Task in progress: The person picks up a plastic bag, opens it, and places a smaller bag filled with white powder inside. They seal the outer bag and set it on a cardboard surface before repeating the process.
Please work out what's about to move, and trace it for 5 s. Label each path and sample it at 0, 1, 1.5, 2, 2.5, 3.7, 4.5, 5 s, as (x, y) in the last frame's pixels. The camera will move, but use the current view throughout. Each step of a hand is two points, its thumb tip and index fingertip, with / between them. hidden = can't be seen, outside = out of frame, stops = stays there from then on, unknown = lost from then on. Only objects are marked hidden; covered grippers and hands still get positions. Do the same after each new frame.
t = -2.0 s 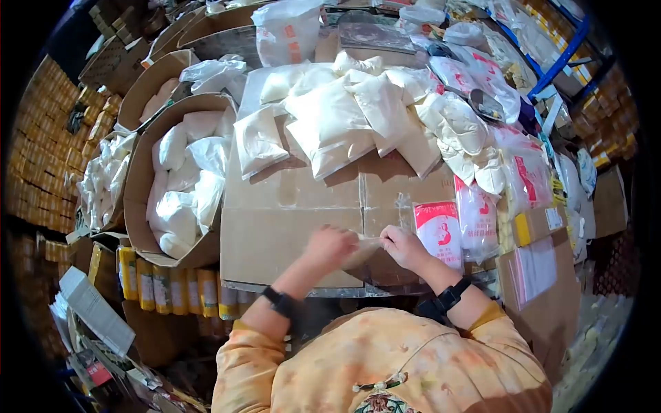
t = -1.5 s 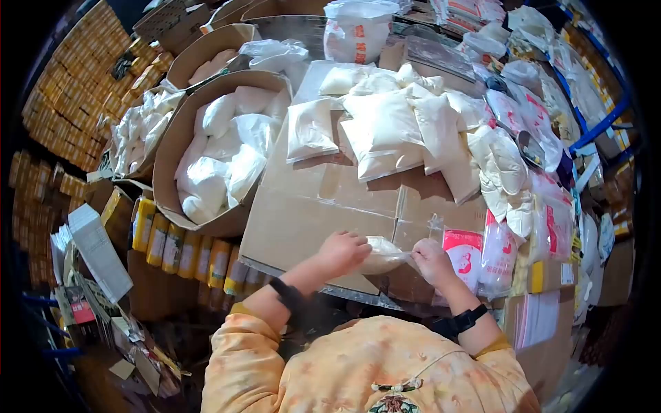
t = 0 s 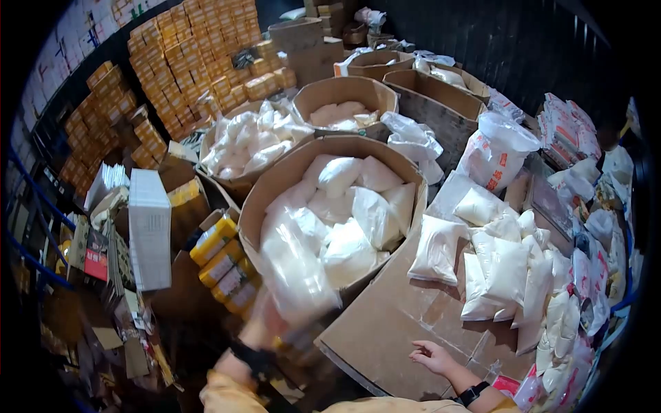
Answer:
clear zip bag with red seal: hidden hidden hidden hidden hidden outside outside (464, 389)
left hand: (275, 277)/(289, 267) (325, 320)/(324, 313) (422, 376)/(422, 372) (458, 399)/(458, 394) outside outside (481, 409)/outside (455, 381)/(449, 387)
right hand: (415, 357)/(413, 345) (420, 367)/(420, 357) (494, 402)/(492, 401) unknown

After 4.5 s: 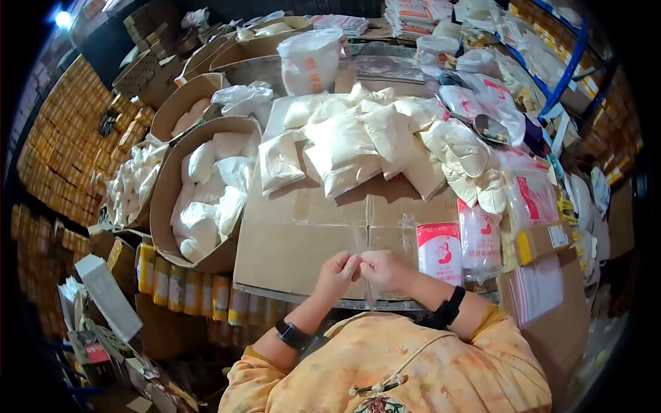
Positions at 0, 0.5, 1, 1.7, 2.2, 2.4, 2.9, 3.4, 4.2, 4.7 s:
clear zip bag with red seal: (365, 266) (289, 236) (251, 229) (222, 246) (237, 233) (252, 236) (304, 224) (356, 232) (358, 233) (373, 219)
small bag of white powder: (280, 162) (280, 162) (280, 162) (269, 164) (323, 232) (325, 237) (369, 240) (386, 270) (372, 281) (378, 271)
left hand: (357, 257)/(359, 269) (303, 242)/(307, 251) (248, 250)/(246, 254) (216, 267)/(216, 271) (234, 242)/(230, 248) (247, 245)/(244, 251) (300, 240)/(295, 241) (360, 253)/(355, 255) (382, 249)/(381, 246) (359, 262)/(357, 258)
right hand: (364, 268)/(358, 269) (309, 245)/(309, 255) (287, 222)/(294, 223) (283, 160)/(281, 165) (331, 205)/(344, 204) (333, 233)/(351, 226) (380, 259)/(378, 254) (384, 283)/(393, 280) (371, 260)/(371, 259) (394, 255)/(395, 254)

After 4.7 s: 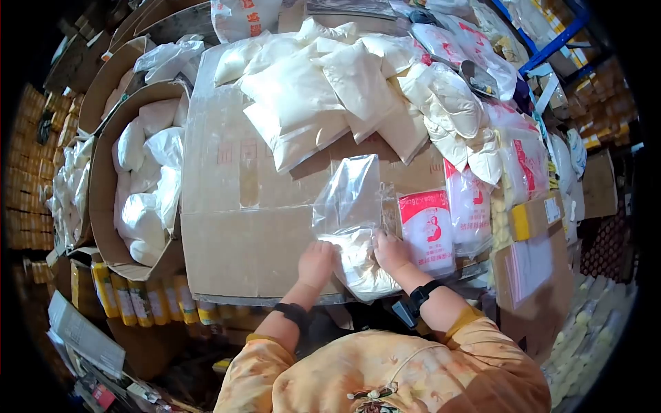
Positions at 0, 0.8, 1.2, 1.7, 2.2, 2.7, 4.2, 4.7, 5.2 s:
clear zip bag with red seal: (348, 204) (338, 199) (345, 211) (341, 281) (347, 271) (349, 277) (351, 279) (347, 276) (341, 270)
small bag of white powder: (358, 263) (331, 244) (335, 252) (339, 274) (346, 266) (348, 272) (348, 277) (345, 276) (341, 270)
left hand: (333, 254)/(329, 251) (306, 245)/(305, 246) (308, 251)/(310, 252) (295, 291)/(306, 294) (320, 278)/(326, 276) (332, 295)/(339, 291) (318, 296)/(321, 293) (302, 302)/(300, 273) (324, 276)/(324, 266)
right hand: (375, 240)/(376, 237) (359, 248)/(360, 237) (349, 251)/(352, 246) (374, 276)/(366, 284) (372, 265)/(370, 269) (377, 269)/(372, 262) (386, 282)/(386, 280) (384, 290)/(374, 249) (365, 271)/(363, 252)

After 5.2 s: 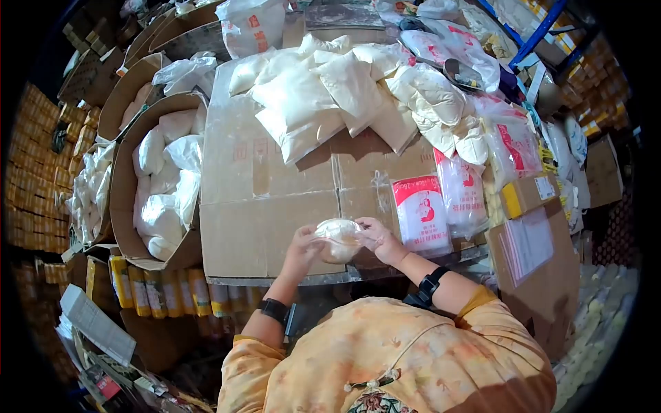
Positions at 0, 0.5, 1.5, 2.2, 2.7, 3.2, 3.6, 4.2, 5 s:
clear zip bag with red seal: (339, 241) (331, 244) (309, 255) (306, 258) (308, 258) (309, 258) (318, 248) (330, 252) (312, 259)
small bag of white powder: (339, 241) (331, 245) (311, 258) (308, 260) (310, 260) (311, 260) (319, 250) (329, 253) (309, 261)
left hand: (323, 246)/(324, 237) (304, 245)/(307, 242) (295, 249)/(295, 248) (293, 248)/(292, 247) (296, 248)/(294, 247) (301, 249)/(299, 247) (295, 246)/(292, 245) (324, 246)/(321, 239) (338, 253)/(335, 248)
right hand: (359, 241)/(357, 224) (360, 229)/(356, 226) (307, 246)/(307, 243) (303, 245)/(304, 242) (304, 244)/(307, 241) (305, 244)/(307, 241) (343, 230)/(345, 227) (361, 243)/(358, 243) (351, 247)/(348, 245)

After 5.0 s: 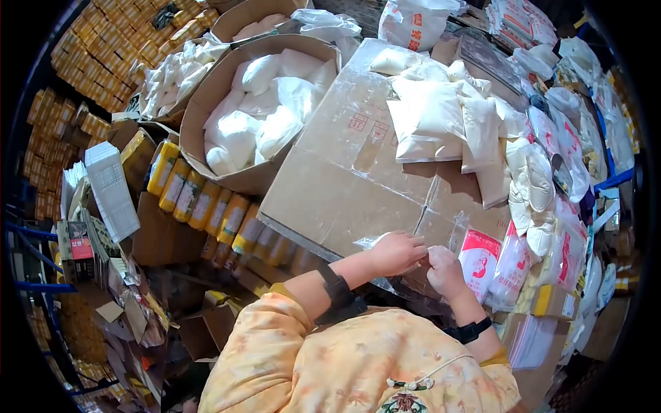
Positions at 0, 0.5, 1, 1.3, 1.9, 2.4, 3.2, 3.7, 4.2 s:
clear zip bag with red seal: (390, 254) (397, 252) (400, 248) (400, 251) (405, 253) (406, 255) (403, 247) (404, 253) (408, 253)
small bag of white powder: (386, 254) (396, 253) (400, 248) (401, 249) (405, 254) (405, 254) (403, 247) (404, 253) (407, 254)
left hand: (416, 262)/(417, 256) (362, 244)/(361, 242) (386, 259)/(392, 247) (390, 256)/(393, 252) (370, 247)/(373, 244) (363, 244)/(362, 243) (395, 253)/(395, 249) (389, 250)/(389, 248) (374, 247)/(374, 246)
right hand: (428, 263)/(427, 259) (431, 260)/(432, 259) (409, 259)/(410, 251) (402, 251)/(400, 248) (434, 259)/(436, 256) (447, 265)/(446, 264) (404, 256)/(406, 253) (415, 258)/(416, 255) (446, 262)/(446, 260)

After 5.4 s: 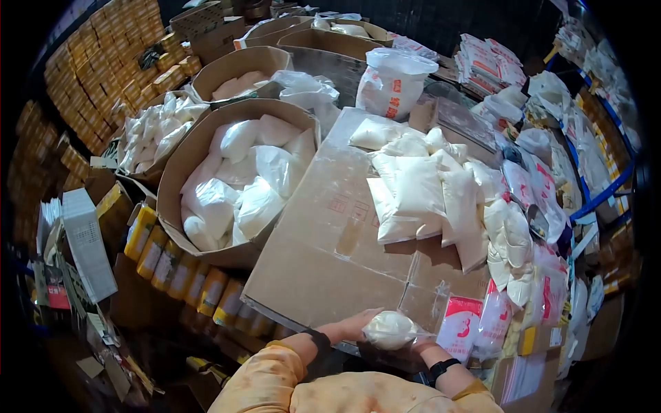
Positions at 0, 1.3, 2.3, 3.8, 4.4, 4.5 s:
clear zip bag with red seal: (391, 330) (239, 307) hidden hidden hidden hidden
small bag of white powder: (390, 330) (242, 315) hidden hidden hidden hidden
left hand: (381, 340)/(392, 315) (230, 309)/(242, 307) (222, 249)/(230, 250) (287, 294)/(294, 290) (271, 335)/(274, 335) (272, 338)/(275, 338)

